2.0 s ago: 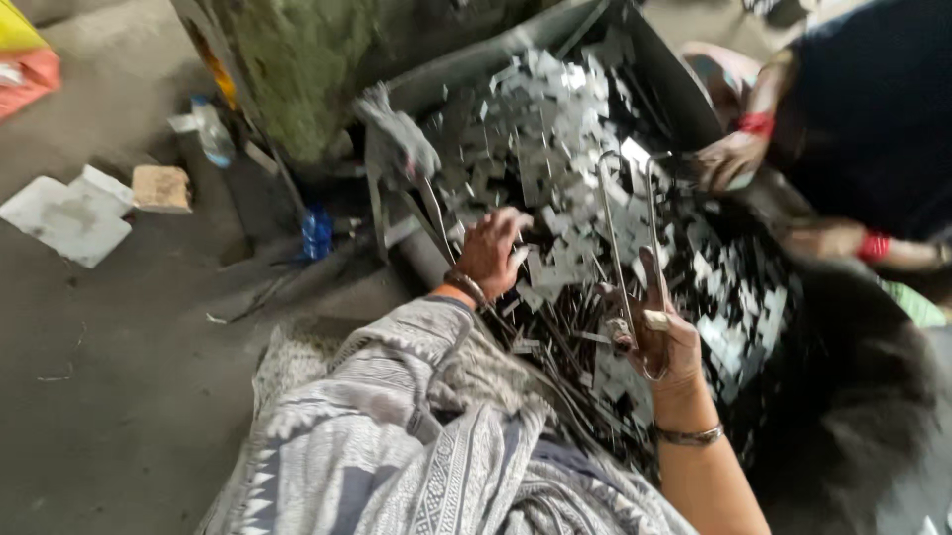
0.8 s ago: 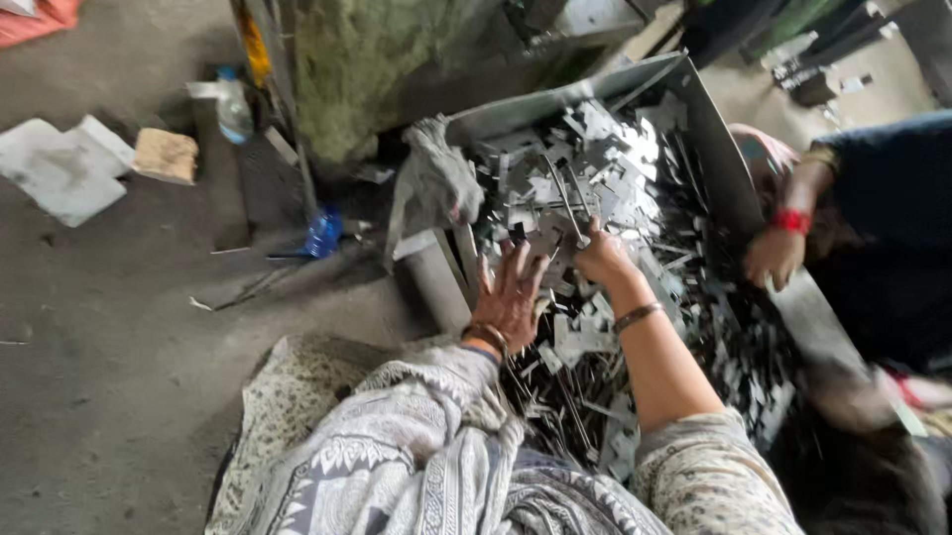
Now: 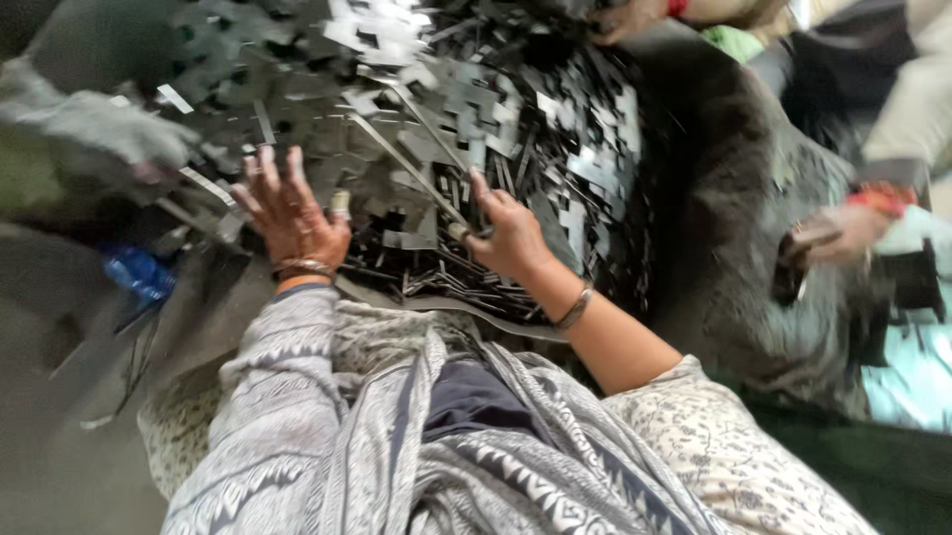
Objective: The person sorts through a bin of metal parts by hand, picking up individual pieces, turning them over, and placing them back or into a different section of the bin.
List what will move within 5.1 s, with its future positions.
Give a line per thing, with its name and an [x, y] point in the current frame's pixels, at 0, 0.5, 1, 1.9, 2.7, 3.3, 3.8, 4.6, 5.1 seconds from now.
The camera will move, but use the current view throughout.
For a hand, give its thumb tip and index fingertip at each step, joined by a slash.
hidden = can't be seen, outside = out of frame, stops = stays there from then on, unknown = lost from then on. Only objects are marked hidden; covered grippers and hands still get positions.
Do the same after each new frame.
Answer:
U-shaped metal tongs: [424, 156] [666, 201] [648, 195] [623, 295] [656, 265] [621, 233] [259, 171] [221, 111] [197, 202]
left hand: [343, 200]/[291, 150] [337, 197]/[291, 154] [341, 199]/[293, 157] [341, 201]/[298, 162] [338, 204]/[303, 171] [342, 210]/[309, 175] [330, 212]/[273, 155] [382, 257]/[362, 191] [359, 214]/[353, 225]
right hand: [456, 235]/[473, 186] [635, 211]/[644, 223] [622, 210]/[635, 217] [629, 362]/[654, 300] [639, 291]/[645, 296] [619, 298]/[651, 240] [383, 208]/[358, 130] [318, 137]/[314, 43] [521, 264]/[515, 223]

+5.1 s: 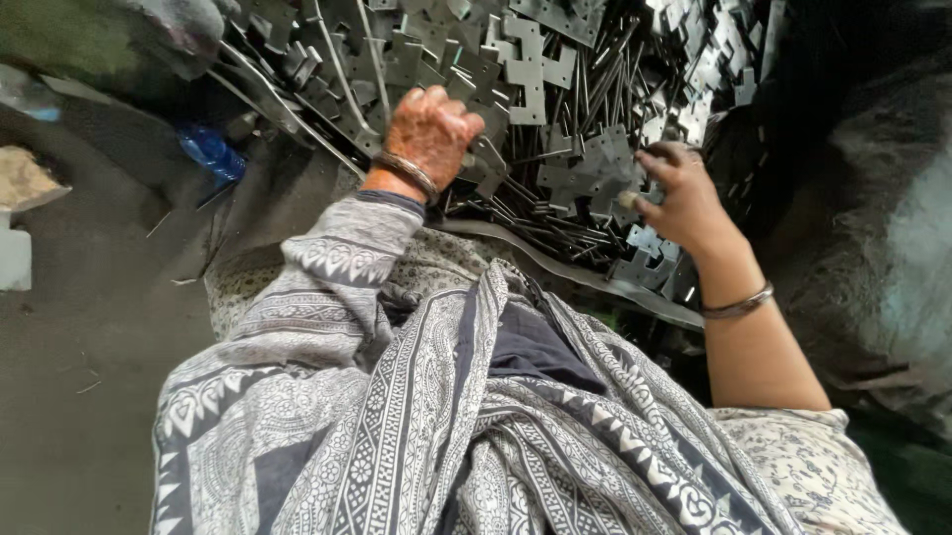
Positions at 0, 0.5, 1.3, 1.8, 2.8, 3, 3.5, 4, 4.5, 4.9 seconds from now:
notched steel hinge plate: hidden [489, 90] [372, 77] [484, 173] outside hidden hidden hidden hidden hidden
notched steel hinge plate: hidden [599, 168] [564, 151] [593, 166] [946, 223] hidden hidden hidden hidden hidden
notched steel hinge plate: hidden hidden hidden hidden hidden hidden [476, 133] [465, 127] [452, 195] [470, 206]
notched steel hinge plate: hidden hidden hidden hidden hidden hidden [610, 157] [645, 169] [685, 158] [678, 181]
left hand: [465, 122]/[457, 133] [498, 97]/[478, 85] [336, 62]/[331, 26] [478, 139]/[506, 127] [451, 137]/[405, 71] [453, 138]/[403, 66] [480, 143]/[466, 96] [464, 161]/[459, 132] [435, 200]/[458, 200] [451, 211]/[474, 200]
right hand: [629, 203]/[634, 155] [592, 208]/[587, 170] [569, 180]/[545, 152] [598, 204]/[596, 168] [940, 237]/[947, 236] [906, 207]/[937, 200] [639, 227]/[606, 186] [684, 182]/[679, 166] [690, 168]/[699, 150] [672, 191]/[675, 173]

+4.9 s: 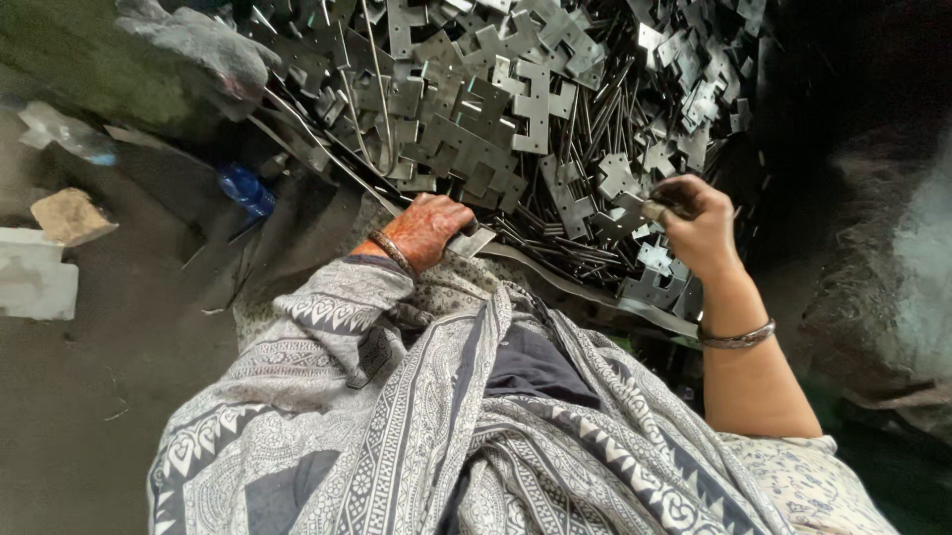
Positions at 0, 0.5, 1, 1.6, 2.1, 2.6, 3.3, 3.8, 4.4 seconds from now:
notched steel hinge plate: [458, 235] [372, 158] [466, 195] [944, 207] [890, 263] hidden hidden hidden hidden
notched steel hinge plate: [654, 198] [635, 208] [486, 216] [948, 213] [894, 258] hidden hidden hidden hidden
notched steel hinge plate: hidden hidden hidden [463, 167] [462, 154] [399, 121] [460, 233] [403, 169] [521, 207]
notched steel hinge plate: hidden hidden hidden hidden [653, 258] [638, 262] [725, 237] [670, 212] [544, 219]
left hand: [442, 241]/[464, 229] [373, 133]/[377, 123] [483, 183]/[506, 188] [434, 156]/[400, 108] [448, 145]/[440, 116] [349, 101]/[360, 77] [449, 235]/[456, 231] [415, 132]/[425, 134] [514, 209]/[532, 205]
right hand: [651, 207]/[652, 191] [641, 182]/[638, 156] [506, 253]/[482, 202] [914, 257]/outside [658, 274]/[659, 241] [649, 290]/[640, 260] [776, 211]/[728, 193] [657, 226]/[663, 193] [556, 247]/[547, 206]

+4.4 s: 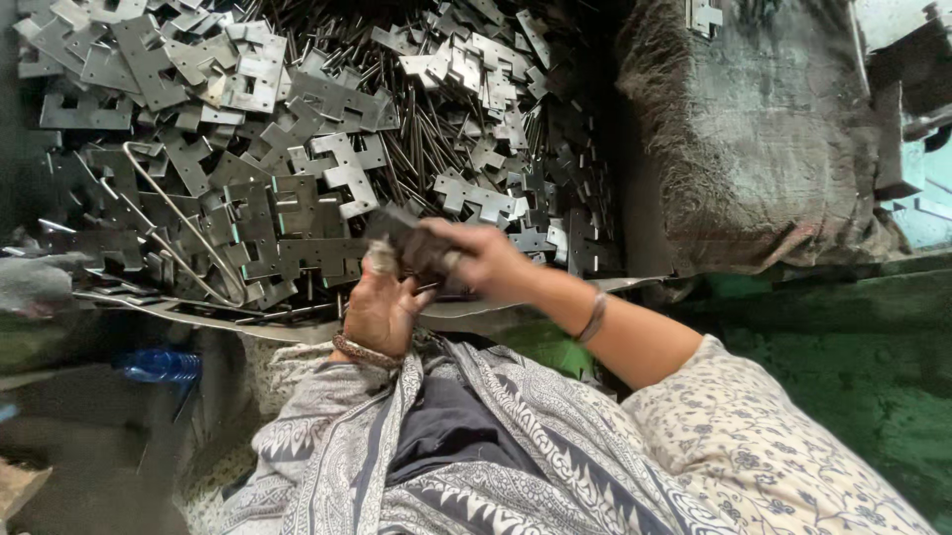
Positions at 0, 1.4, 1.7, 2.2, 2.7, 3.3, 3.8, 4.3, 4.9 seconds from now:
left hand: [382, 249]/[401, 234] [405, 243]/[365, 194] [365, 252]/[347, 236] [350, 254]/[342, 245] [118, 222]/[124, 227] [365, 268]/[367, 234] [209, 285]/[207, 268] [150, 271]/[128, 264] [275, 251]/[228, 242]
right hand: [439, 262]/[414, 229] [442, 258]/[414, 260] [425, 293]/[406, 288] [426, 310]/[399, 314] [481, 362]/[419, 373] [624, 170]/[610, 159] [851, 184]/[874, 198] unknown

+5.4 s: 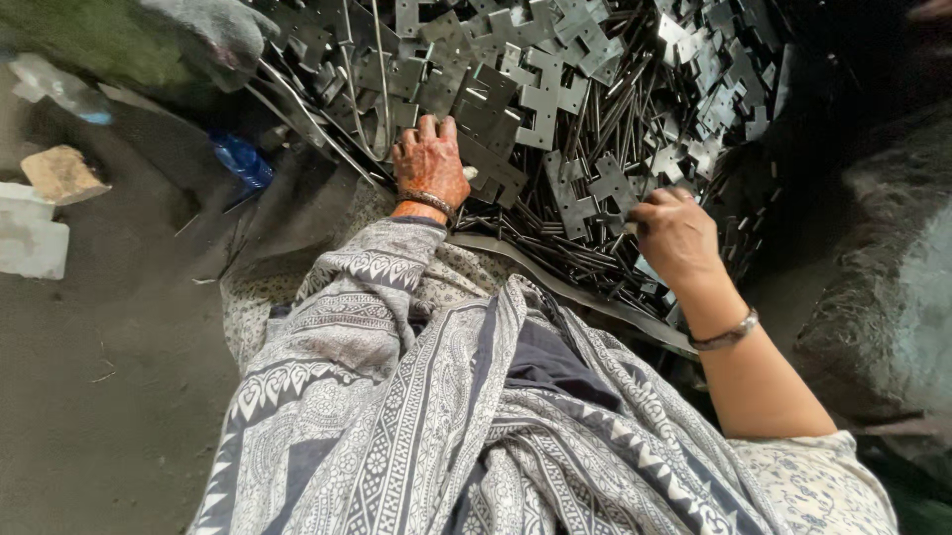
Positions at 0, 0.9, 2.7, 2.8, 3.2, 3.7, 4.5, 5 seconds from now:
notched steel hinge plate: [479, 116] [523, 180] hidden hidden outside hidden hidden hidden
notched steel hinge plate: [617, 190] [617, 193] hidden hidden outside hidden hidden hidden
notched steel hinge plate: hidden hidden hidden hidden [501, 80] [448, 84] [667, 181] [481, 199]
notched steel hinge plate: hidden hidden hidden hidden [624, 193] [616, 187] [574, 201] [536, 214]
left hand: [471, 174]/[446, 125] [542, 181]/[541, 178] [493, 135]/[486, 58] [494, 130]/[501, 49] [504, 143]/[509, 95] [446, 92]/[441, 69] [627, 190]/[643, 169] [489, 180]/[515, 171]
right hand: [635, 226]/[635, 213] [605, 231]/[596, 203] [938, 230]/outside unknown

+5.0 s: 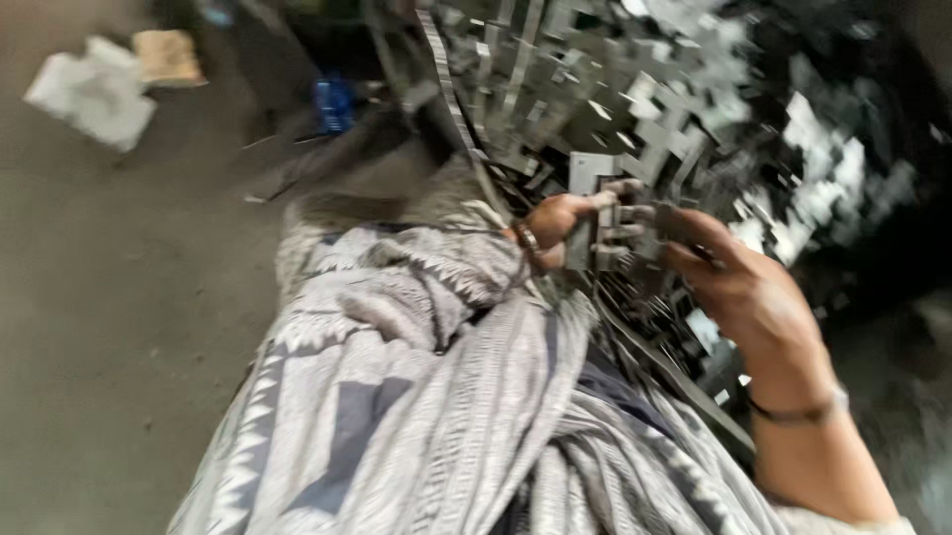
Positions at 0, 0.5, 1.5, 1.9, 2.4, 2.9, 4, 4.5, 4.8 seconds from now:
notched steel hinge plate: [595, 208] [686, 201] outside hidden hidden hidden hidden hidden hidden
notched steel hinge plate: [654, 238] [698, 213] outside hidden hidden hidden hidden hidden hidden
notched steel hinge plate: hidden hidden hidden [668, 166] [630, 257] [593, 155] outside outside outside
notched steel hinge plate: hidden hidden hidden [793, 318] [785, 360] [756, 322] outside outside outside
notched steel hinge plate: hidden hidden hidden hidden hidden hidden hidden [595, 127] [633, 171]
left hand: [609, 194]/[634, 195] [690, 248]/[687, 213] [666, 183]/[665, 177] [637, 187]/[661, 186] [622, 247]/[617, 250] [604, 136]/[608, 138] [573, 180]/[581, 127] [551, 168]/[577, 127] [611, 169]/[631, 164]
right hand: [700, 282]/[683, 229] [692, 273]/[704, 231] [815, 337]/[864, 309] [778, 331]/[801, 301] [770, 361]/[796, 352] [775, 346]/[783, 327] outside [876, 371]/[913, 357] [680, 272]/[714, 245]

